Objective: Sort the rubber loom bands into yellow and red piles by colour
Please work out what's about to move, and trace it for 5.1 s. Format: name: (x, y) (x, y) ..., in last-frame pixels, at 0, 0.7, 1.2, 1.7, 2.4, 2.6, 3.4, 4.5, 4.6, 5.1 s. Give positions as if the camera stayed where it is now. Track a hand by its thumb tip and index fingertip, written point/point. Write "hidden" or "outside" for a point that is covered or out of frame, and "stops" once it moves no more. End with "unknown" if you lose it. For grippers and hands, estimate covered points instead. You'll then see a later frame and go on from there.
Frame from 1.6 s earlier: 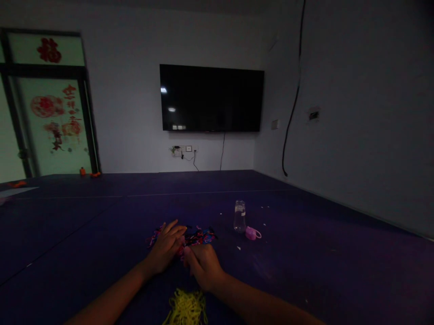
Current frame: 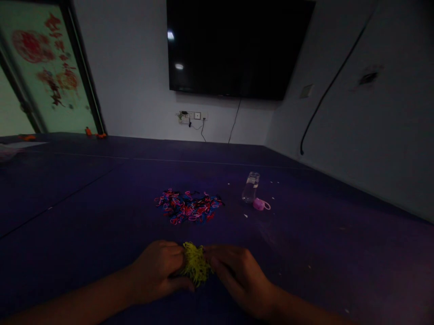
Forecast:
left hand: (197, 294)/(179, 281) (187, 250)/(193, 243) (189, 262)/(198, 242) (189, 261)/(199, 245) unknown
right hand: (213, 262)/(207, 277) (210, 260)/(195, 246) (207, 272)/(193, 244) (207, 268)/(191, 246) (208, 270)/(192, 249) (210, 270)/(194, 247) (219, 219)/(211, 215) (220, 221)/(218, 223) (222, 223)/(220, 224) (219, 225)/(215, 225)

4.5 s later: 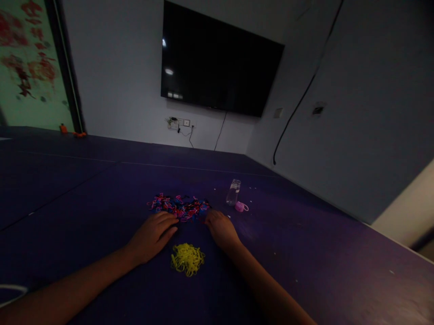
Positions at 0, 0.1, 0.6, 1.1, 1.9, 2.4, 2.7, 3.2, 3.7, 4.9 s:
red loom band: hidden (208, 222) (208, 225) (223, 247) hidden hidden hidden hidden (229, 261) (229, 261)
left hand: (177, 231)/(182, 226) (175, 227)/(180, 223) (176, 227)/(179, 227) (176, 229)/(179, 230) (176, 228)/(179, 230) (175, 228)/(179, 229) (175, 226)/(177, 229) (168, 221)/(171, 225) (168, 223)/(172, 229) (168, 223)/(171, 217)
right hand: (207, 222)/(205, 224) (209, 224)/(207, 226) (207, 226)/(203, 227) (225, 249)/(223, 253) (214, 233)/(211, 249) (216, 233)/(215, 251) (217, 233)/(214, 250) (216, 233)/(223, 255) (224, 222)/(226, 236) (224, 222)/(222, 232)

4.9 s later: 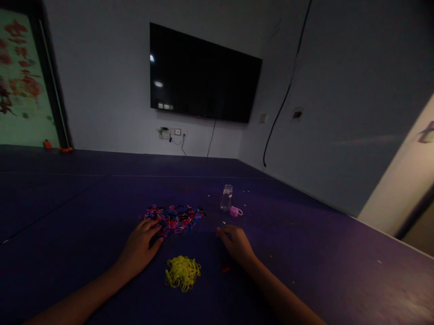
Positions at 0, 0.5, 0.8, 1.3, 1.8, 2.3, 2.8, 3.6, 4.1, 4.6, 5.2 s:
red loom band: hidden hidden (158, 232) (158, 233) (159, 229) (194, 248) (195, 253) (227, 268) stops
left hand: (161, 236)/(164, 229) (160, 235)/(162, 238) (159, 235)/(163, 241) (158, 237)/(163, 243) (156, 235)/(167, 233) (175, 270)/(196, 256) (175, 273)/(197, 261) (170, 248)/(181, 245) (168, 239)/(176, 237) (183, 228)/(190, 225) (181, 233)/(190, 226)
right hand: (218, 228)/(217, 240) (217, 229)/(216, 239) (217, 229)/(217, 240) (218, 229)/(217, 240) (217, 229)/(217, 240) (200, 248)/(194, 241) (198, 255)/(194, 254) (220, 234)/(221, 247) (218, 229)/(216, 242) (200, 220)/(200, 230) (195, 228)/(185, 224)

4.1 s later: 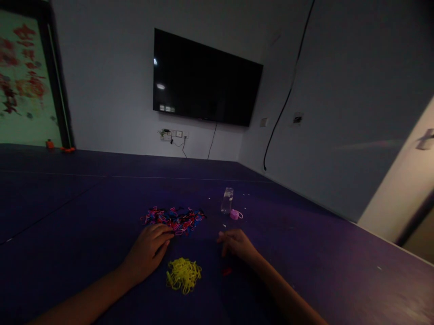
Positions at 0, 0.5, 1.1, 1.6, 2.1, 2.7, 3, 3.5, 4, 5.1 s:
left hand: (168, 241)/(176, 239) (183, 231)/(190, 227) (181, 235)/(190, 228) (180, 234)/(187, 229) (178, 237)/(188, 230) (180, 234)/(189, 230) (179, 235)/(189, 229) (179, 236)/(187, 230) (179, 236)/(188, 232) (178, 237)/(187, 234)
right hand: (219, 232)/(216, 245) (200, 222)/(200, 233) (195, 231)/(186, 226) (195, 231)/(187, 231) stops

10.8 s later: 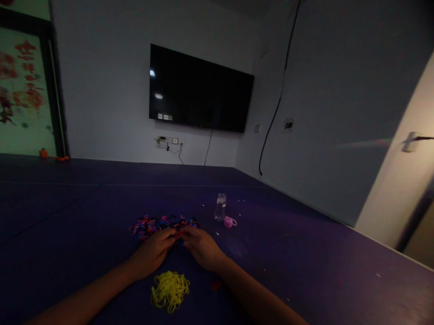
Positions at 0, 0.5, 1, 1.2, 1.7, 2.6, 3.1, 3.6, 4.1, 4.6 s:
left hand: (171, 244)/(183, 241) (170, 245)/(183, 236) (171, 246)/(183, 234) (169, 246)/(183, 235) (170, 245)/(184, 232) (170, 244)/(181, 224) (170, 239)/(181, 225) (170, 242)/(182, 229) (168, 238)/(179, 230) (170, 246)/(181, 240)
right hand: (185, 245)/(177, 240) (185, 245)/(177, 238) (185, 244)/(177, 233) (185, 243)/(176, 232) (186, 243)/(177, 231) (184, 247)/(179, 224) (183, 249)/(178, 226) (183, 249)/(176, 229) (183, 247)/(179, 224) (184, 247)/(180, 229)

